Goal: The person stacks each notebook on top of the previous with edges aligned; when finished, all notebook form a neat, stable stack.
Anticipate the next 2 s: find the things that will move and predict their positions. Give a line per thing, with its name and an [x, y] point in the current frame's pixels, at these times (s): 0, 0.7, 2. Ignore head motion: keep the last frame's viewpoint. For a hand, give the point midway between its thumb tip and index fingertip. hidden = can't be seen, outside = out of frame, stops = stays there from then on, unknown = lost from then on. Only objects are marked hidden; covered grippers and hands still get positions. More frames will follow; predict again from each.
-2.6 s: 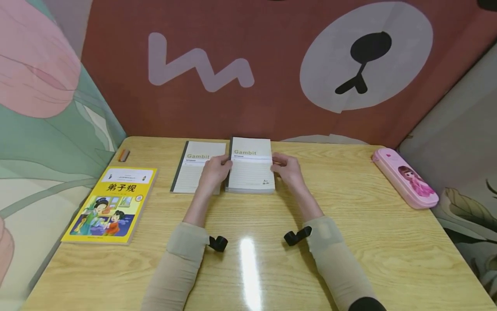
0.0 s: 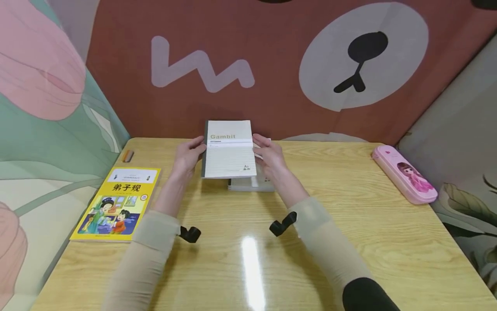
white Gambit notebook: [229, 149] [253, 155] [253, 158]
left hand: [206, 140] [232, 147] unknown
right hand: [256, 141] [278, 150] [276, 155]

